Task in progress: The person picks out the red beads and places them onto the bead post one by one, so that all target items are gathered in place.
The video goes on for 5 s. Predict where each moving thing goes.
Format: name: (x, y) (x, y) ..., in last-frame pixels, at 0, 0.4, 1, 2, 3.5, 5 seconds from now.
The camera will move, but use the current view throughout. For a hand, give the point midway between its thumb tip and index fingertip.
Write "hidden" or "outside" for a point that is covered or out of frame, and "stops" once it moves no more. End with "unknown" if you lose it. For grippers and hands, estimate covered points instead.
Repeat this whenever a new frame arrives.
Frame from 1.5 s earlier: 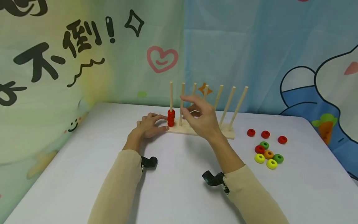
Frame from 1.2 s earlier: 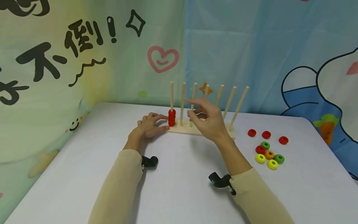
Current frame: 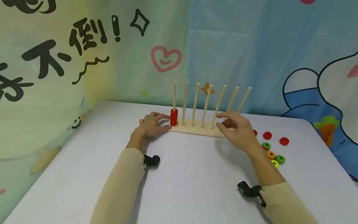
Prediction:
red bead: (262, 150) (262, 150) (262, 150) (262, 150) (257, 149) (252, 137)
right hand: (220, 121) (233, 123) (252, 128) (262, 141) (256, 147) (250, 137)

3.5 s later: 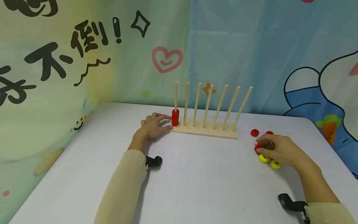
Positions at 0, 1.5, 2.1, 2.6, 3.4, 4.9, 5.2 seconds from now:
red bead: (259, 149) (254, 137) (249, 134) (244, 133) (228, 130) (208, 119) (203, 120)
right hand: (258, 146) (251, 137) (247, 135) (241, 134) (227, 130) (209, 121) (204, 122)

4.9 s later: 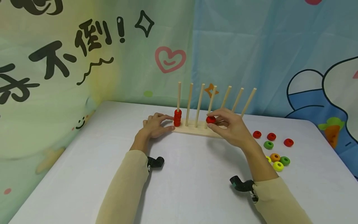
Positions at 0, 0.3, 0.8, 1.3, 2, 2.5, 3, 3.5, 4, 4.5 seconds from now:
red bead: (211, 120) (206, 121) (199, 117) (193, 113) (189, 100) (183, 90) (181, 83) (180, 83) (178, 108) (178, 108)
right hand: (211, 122) (207, 123) (200, 119) (195, 115) (190, 102) (185, 92) (183, 85) (182, 84) (182, 91) (184, 100)

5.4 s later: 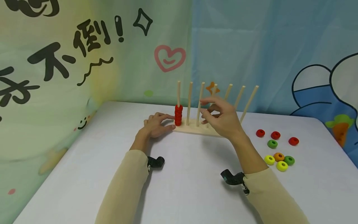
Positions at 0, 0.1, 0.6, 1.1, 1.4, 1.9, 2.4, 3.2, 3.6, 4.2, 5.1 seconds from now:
red bead: (260, 133) (260, 133) (260, 133) (260, 133) (260, 133) (260, 133) (260, 133) (260, 133) (258, 133) (254, 138) (252, 140)
right hand: (204, 109) (208, 110) (220, 116) (231, 119) (238, 122) (245, 124) (253, 127) (259, 128) (258, 131) (255, 137) (250, 139)

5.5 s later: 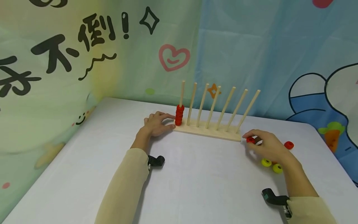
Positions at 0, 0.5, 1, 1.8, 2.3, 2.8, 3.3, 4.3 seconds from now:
red bead: (251, 140) (247, 139) (241, 134) (229, 132) (220, 131) (213, 127) (207, 121) (189, 111)
right hand: (247, 141) (246, 140) (241, 135) (228, 133) (219, 132) (213, 128) (208, 123) (191, 112)

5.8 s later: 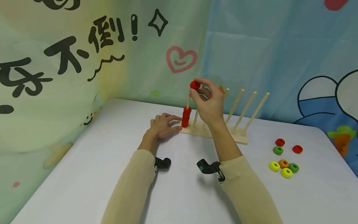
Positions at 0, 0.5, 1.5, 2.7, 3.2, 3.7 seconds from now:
red bead: (195, 85) (194, 83) (188, 105) stops
right hand: (196, 87) (196, 84) (198, 91) (232, 104) (245, 108) (260, 112)

